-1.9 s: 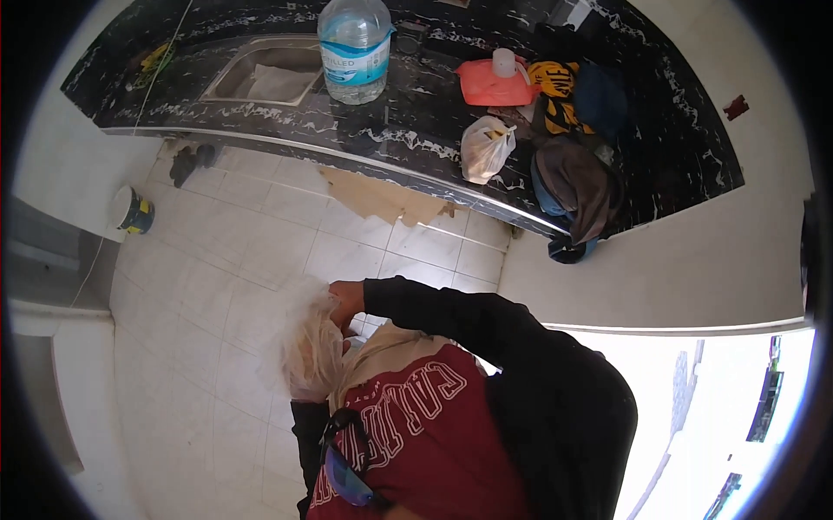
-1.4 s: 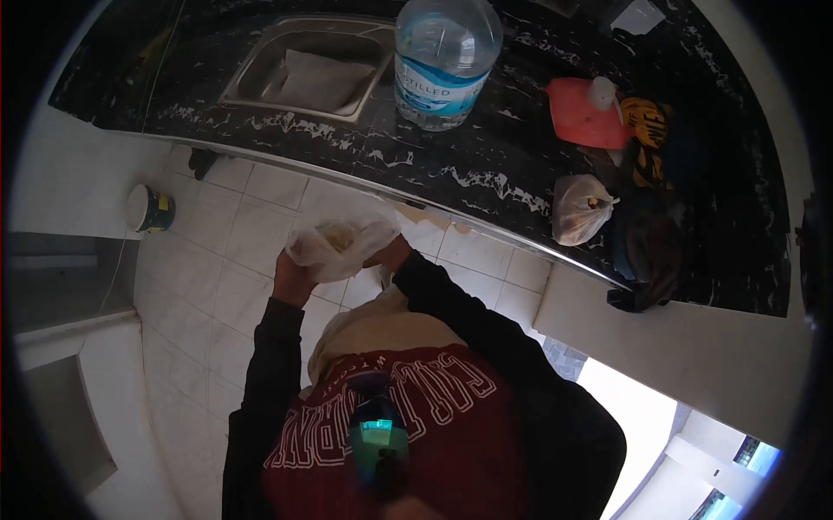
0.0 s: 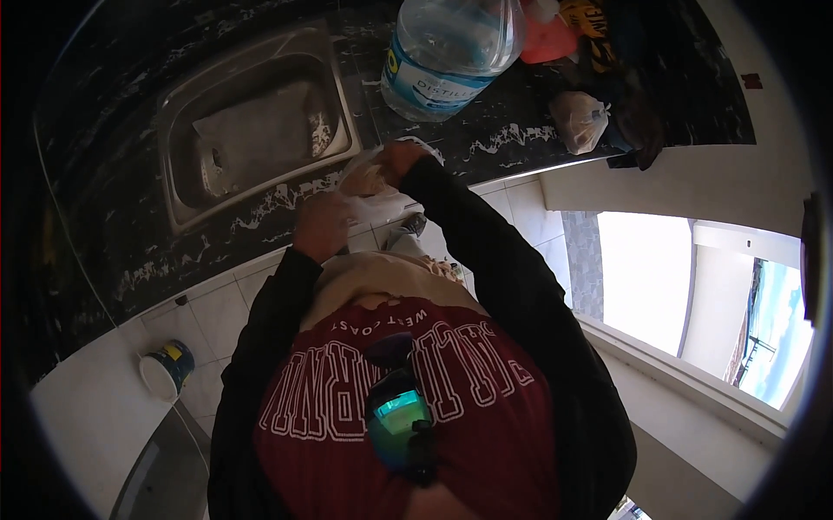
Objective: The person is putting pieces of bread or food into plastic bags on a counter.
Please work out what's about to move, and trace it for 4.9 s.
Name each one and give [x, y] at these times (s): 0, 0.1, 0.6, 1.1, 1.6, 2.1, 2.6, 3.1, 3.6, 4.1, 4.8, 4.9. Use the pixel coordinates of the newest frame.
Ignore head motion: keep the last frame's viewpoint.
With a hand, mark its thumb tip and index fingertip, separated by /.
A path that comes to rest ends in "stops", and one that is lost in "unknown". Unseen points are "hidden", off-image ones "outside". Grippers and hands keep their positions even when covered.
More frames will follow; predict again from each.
translucent white plastic bag: [377, 186] [374, 183] [388, 181] [388, 180] [417, 168] [500, 122] [499, 115] stops
clear bag of noodles: [370, 175] [367, 171] [378, 165] [381, 130] [471, 117] [571, 157] [531, 145] [430, 151] [429, 150] [420, 152] stops
left hand: [343, 223]/[347, 216] [344, 219]/[347, 208] [341, 190]/[338, 180] [352, 187]/[349, 175] [389, 172]/[386, 174] [463, 134]/[459, 135] [457, 132]/[431, 120] [416, 137]/[418, 133] [406, 127]/[419, 124] [397, 125]/[399, 117] [404, 123]/[405, 120] [403, 126]/[403, 124]
right hand: [383, 170]/[382, 165] [384, 167]/[380, 159] [405, 154]/[399, 150] [434, 120]/[423, 111] [529, 126]/[515, 116] [599, 169]/[592, 160] [552, 146]/[544, 143] [456, 167]/[452, 163] [463, 163]/[458, 156] [443, 158]/[440, 155] [446, 163]/[445, 162] [444, 163]/[443, 161]

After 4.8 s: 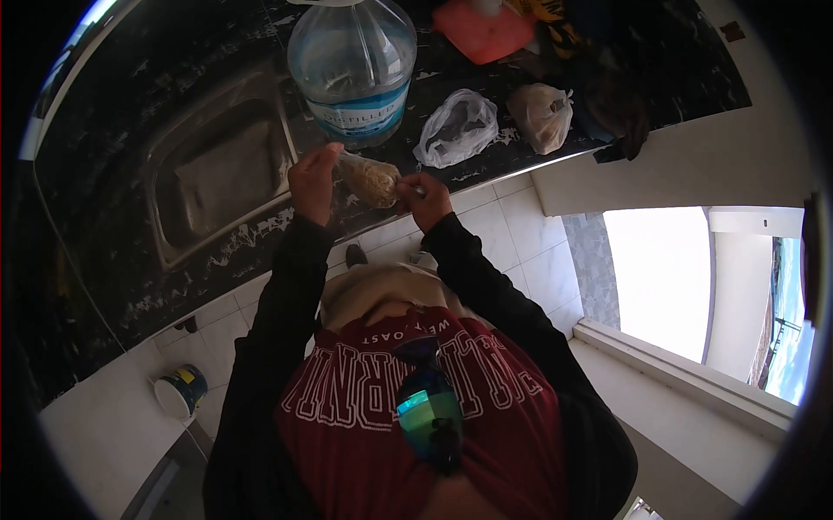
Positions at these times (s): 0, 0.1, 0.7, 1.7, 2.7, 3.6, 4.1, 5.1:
clear bag of noodles: [370, 179] [372, 182] [395, 195] [369, 169] [366, 175] [377, 177] [373, 177] [327, 198]
large water bottle with blue label: [353, 70] [353, 70] [350, 62] [332, 30] stops
left hand: [345, 153]/[349, 150] [347, 156]/[351, 154] [332, 127]/[356, 119] [350, 134]/[361, 132] [357, 149]/[357, 151] [377, 160]/[377, 154] [370, 150]/[371, 147] [303, 162]/[311, 177]
right hand: [403, 185]/[404, 184] [399, 186]/[399, 184] [404, 187]/[401, 185] [395, 167]/[391, 164] [380, 163]/[385, 155] [371, 153]/[374, 141] [372, 144]/[375, 140] [385, 99]/[385, 87]

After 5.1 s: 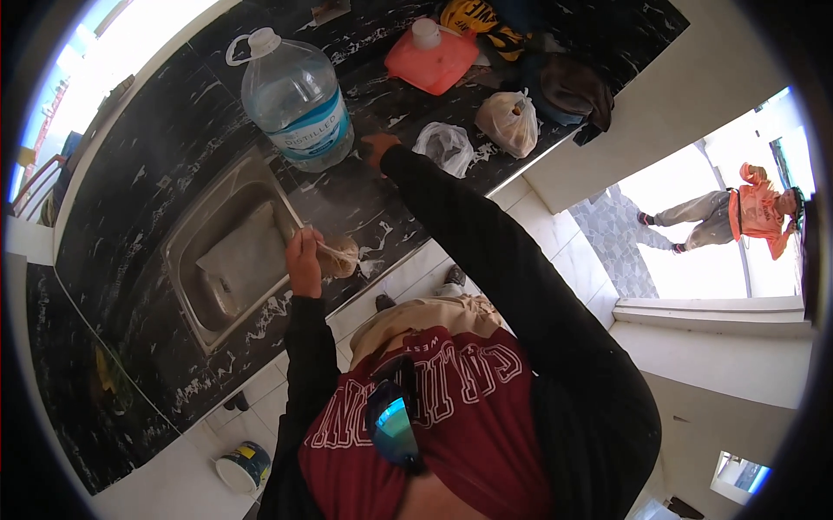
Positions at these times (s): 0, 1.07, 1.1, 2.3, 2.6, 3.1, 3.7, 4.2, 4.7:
clear bag of noodles: [338, 256] [452, 172] [452, 174] [442, 187] [441, 185] [437, 187] [436, 196] [434, 195] [430, 197]
left hand: [309, 229]/[319, 241] [421, 142]/[426, 140] [419, 147]/[424, 145] [435, 176]/[441, 177] [429, 176]/[439, 174] [428, 182]/[435, 182] [431, 184]/[435, 185] [425, 185]/[432, 188] [423, 186]/[425, 189]
right hand: [366, 154]/[362, 143] [465, 151]/[460, 148] [462, 154]/[458, 153] [445, 173]/[444, 172] [442, 168]/[444, 169] [442, 173]/[443, 172] [436, 178]/[442, 177] [440, 179]/[437, 172] [433, 183]/[432, 178]

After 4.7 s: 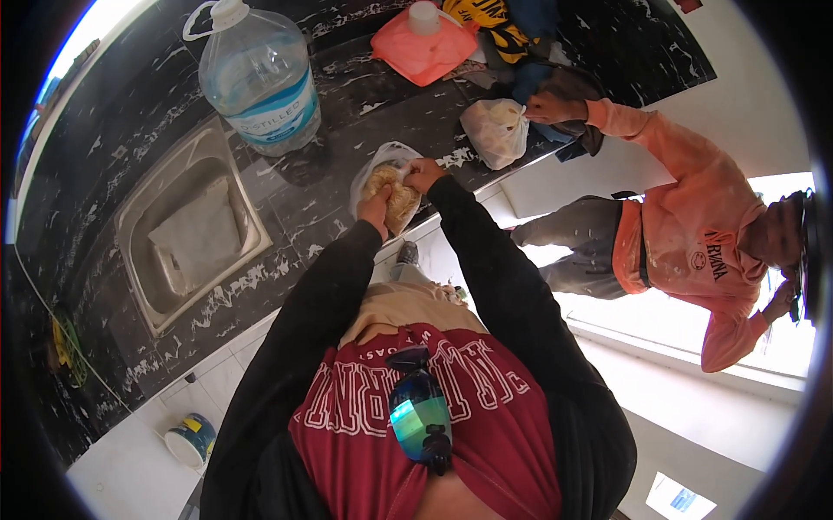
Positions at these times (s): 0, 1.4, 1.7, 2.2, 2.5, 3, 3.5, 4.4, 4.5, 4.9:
clear bag of noodles: [392, 196] [385, 202] [376, 209] [352, 206] [351, 194] [351, 188] [348, 181] [344, 181] stops
left hand: [386, 184]/[388, 185] [381, 177]/[397, 178] [371, 192]/[371, 187] [345, 201]/[343, 196] [349, 181]/[359, 184] [354, 178]/[354, 180] [352, 175]/[337, 167] [343, 160]/[337, 165] [345, 161]/[338, 164] [348, 174]/[331, 168]
right hand: [398, 181]/[398, 176] [393, 189]/[395, 186] [404, 179]/[401, 181] [374, 175]/[380, 178] [377, 175]/[381, 173] [377, 161]/[383, 159] [382, 169]/[389, 162] [371, 153]/[373, 156] [369, 153]/[372, 157] [358, 151]/[360, 159]

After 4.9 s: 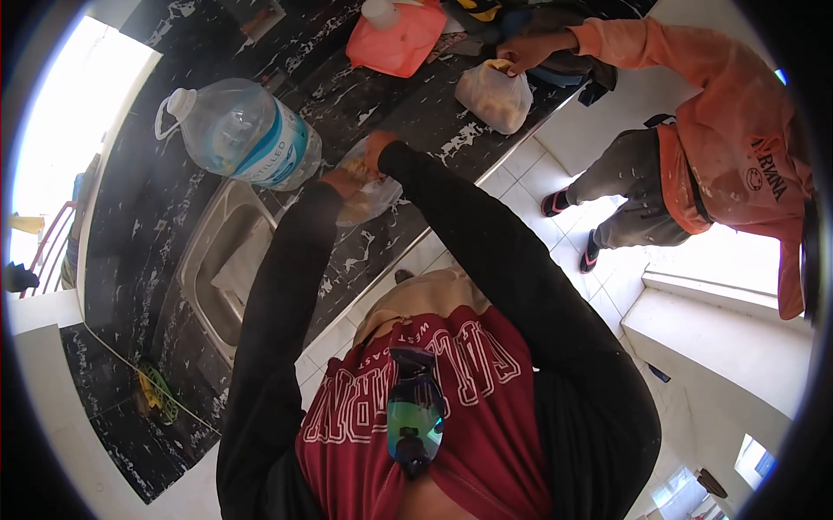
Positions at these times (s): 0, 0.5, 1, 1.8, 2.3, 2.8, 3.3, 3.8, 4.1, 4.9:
translucent white plastic bag: [368, 191] [368, 191] [368, 191] [368, 191] [368, 191] [368, 191] [368, 191] [374, 159] [408, 128] [409, 126]
clear bag of noodles: [359, 188] [359, 179] [360, 194] [358, 185] [360, 183] [359, 184] [340, 187] [326, 183] [315, 184] [361, 181]
left hand: [365, 185]/[350, 183] [354, 180]/[345, 178] [353, 181]/[351, 179] [356, 171]/[353, 168] [354, 178]/[346, 173] [357, 177]/[353, 169] [330, 176]/[331, 171] [312, 174]/[316, 165] [297, 175]/[300, 164] [335, 166]/[343, 155]
right hand: [367, 160]/[370, 167] [362, 169]/[354, 158] [361, 174]/[354, 165] [360, 160]/[360, 157] [357, 164]/[359, 158] [363, 162]/[362, 157] [388, 138]/[391, 130] [410, 131]/[414, 126] [448, 102]/[456, 96] [385, 166]/[369, 162]

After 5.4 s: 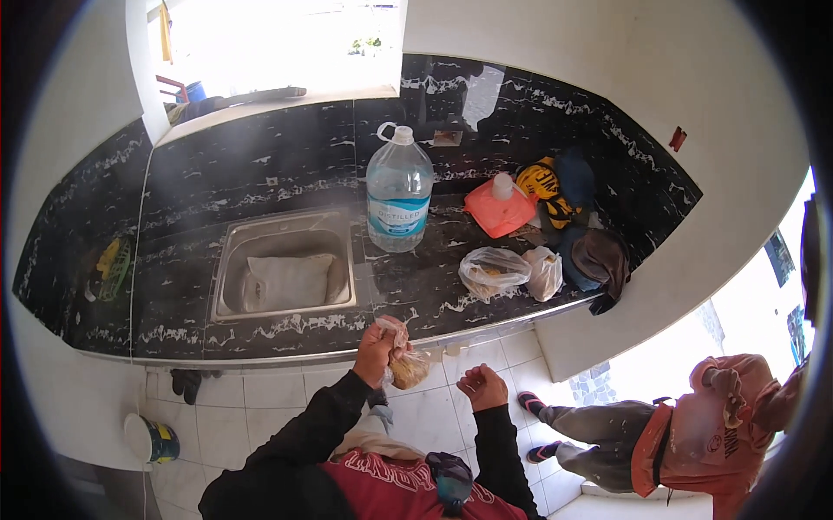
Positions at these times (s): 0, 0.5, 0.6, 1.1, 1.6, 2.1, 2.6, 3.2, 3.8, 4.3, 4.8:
clear bag of noodles: [406, 361] [319, 473] [286, 489] outside outside hidden hidden hidden hidden hidden hidden
left hand: [395, 326]/[401, 330] [298, 449]/[303, 449] [263, 467]/[265, 467] outside outside unknown

